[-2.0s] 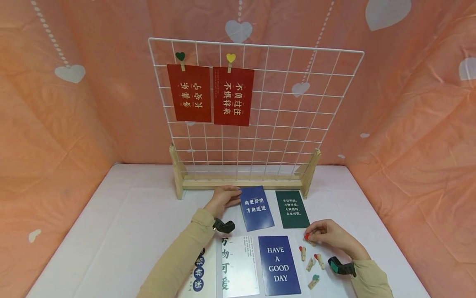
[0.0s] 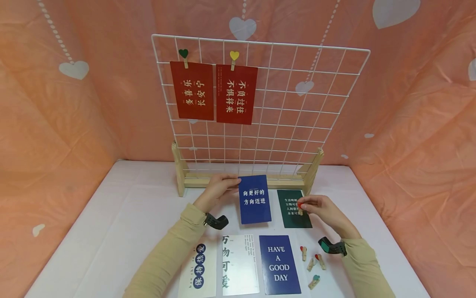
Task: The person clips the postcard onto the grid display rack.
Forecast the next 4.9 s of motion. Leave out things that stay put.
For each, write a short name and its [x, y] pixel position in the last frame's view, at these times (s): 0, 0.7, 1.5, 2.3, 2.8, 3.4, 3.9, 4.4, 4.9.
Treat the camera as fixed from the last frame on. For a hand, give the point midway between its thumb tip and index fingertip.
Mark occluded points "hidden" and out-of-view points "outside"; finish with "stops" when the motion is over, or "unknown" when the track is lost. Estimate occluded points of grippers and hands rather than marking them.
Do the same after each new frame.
blue postcard with white Chinese text: [254, 199] [254, 193] [257, 187] [259, 180] [260, 171] [263, 160] [267, 148] [272, 136] [274, 129]
wooden clip with red heart: [300, 209] [290, 196] [286, 184] [280, 169] [280, 162] [284, 148] [286, 136] [286, 119] [285, 113]
left hand: [237, 179] [237, 173] [240, 167] [242, 160] [241, 150] [244, 137] [249, 124] [255, 111] [256, 103]
right hand: [297, 205] [287, 192] [285, 182] [279, 167] [278, 159] [282, 145] [285, 132] [286, 115] [284, 107]

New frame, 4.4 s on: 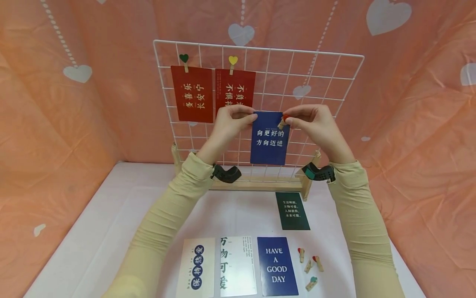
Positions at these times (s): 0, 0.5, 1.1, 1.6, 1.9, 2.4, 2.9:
blue postcard with white Chinese text: [270, 138] [271, 131] [274, 118] [273, 109] [273, 103] stops
wooden clip with red heart: [283, 122] [282, 116] [284, 100] [286, 88] [287, 82] [288, 73] [286, 69]
left hand: [253, 114] [254, 106] [257, 93] [257, 84] [258, 78] [258, 74] [258, 73]
right hand: [283, 118] [281, 110] [284, 94] [286, 82] [286, 76] [287, 67] [284, 63]

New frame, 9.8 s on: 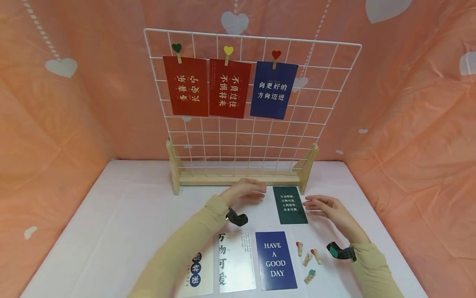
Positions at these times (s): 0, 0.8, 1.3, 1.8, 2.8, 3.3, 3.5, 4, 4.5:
left hand: [262, 189] [270, 187] [270, 186] [272, 190] [271, 197] [270, 189] stops
right hand: [306, 200] [308, 209] [308, 211] [308, 210] [308, 214] [311, 220] [310, 225] stops

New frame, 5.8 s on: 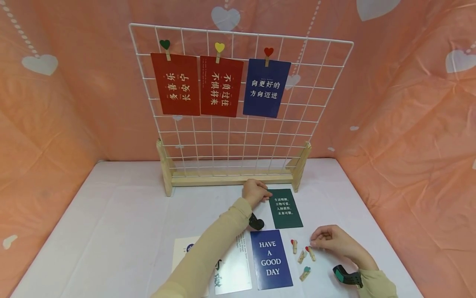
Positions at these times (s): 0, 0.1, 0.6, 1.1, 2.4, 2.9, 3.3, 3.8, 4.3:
dark green postcard: [284, 208] [284, 208] [284, 207] [283, 207] [280, 205] [279, 204] [278, 200] [274, 196] [274, 196]
wooden clip with red heart: [310, 252] [310, 252] [310, 252] [310, 252] [311, 246] [311, 245] [312, 243] [313, 234] [308, 223]
left hand: [267, 192] [267, 192] [265, 189] [264, 190] [261, 187] [261, 185] [259, 182] [256, 178] [256, 177]
right hand: [309, 244] [308, 245] [308, 246] [307, 247] [306, 239] [304, 245] [305, 243] [305, 231] [302, 218]

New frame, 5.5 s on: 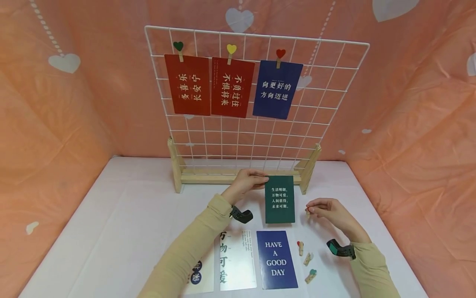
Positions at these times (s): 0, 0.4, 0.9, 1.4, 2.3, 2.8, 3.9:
dark green postcard: [280, 199] [280, 190] [286, 175] [293, 158] [306, 136] [311, 124] [313, 101]
wooden clip with red heart: [308, 212] [311, 206] [314, 191] [316, 173] [315, 138] [321, 117] [334, 79]
left hand: [265, 178] [265, 170] [270, 155] [276, 138] [292, 114] [297, 102] [299, 78]
right hand: [305, 210] [308, 203] [311, 188] [314, 170] [315, 134] [321, 112] [334, 75]

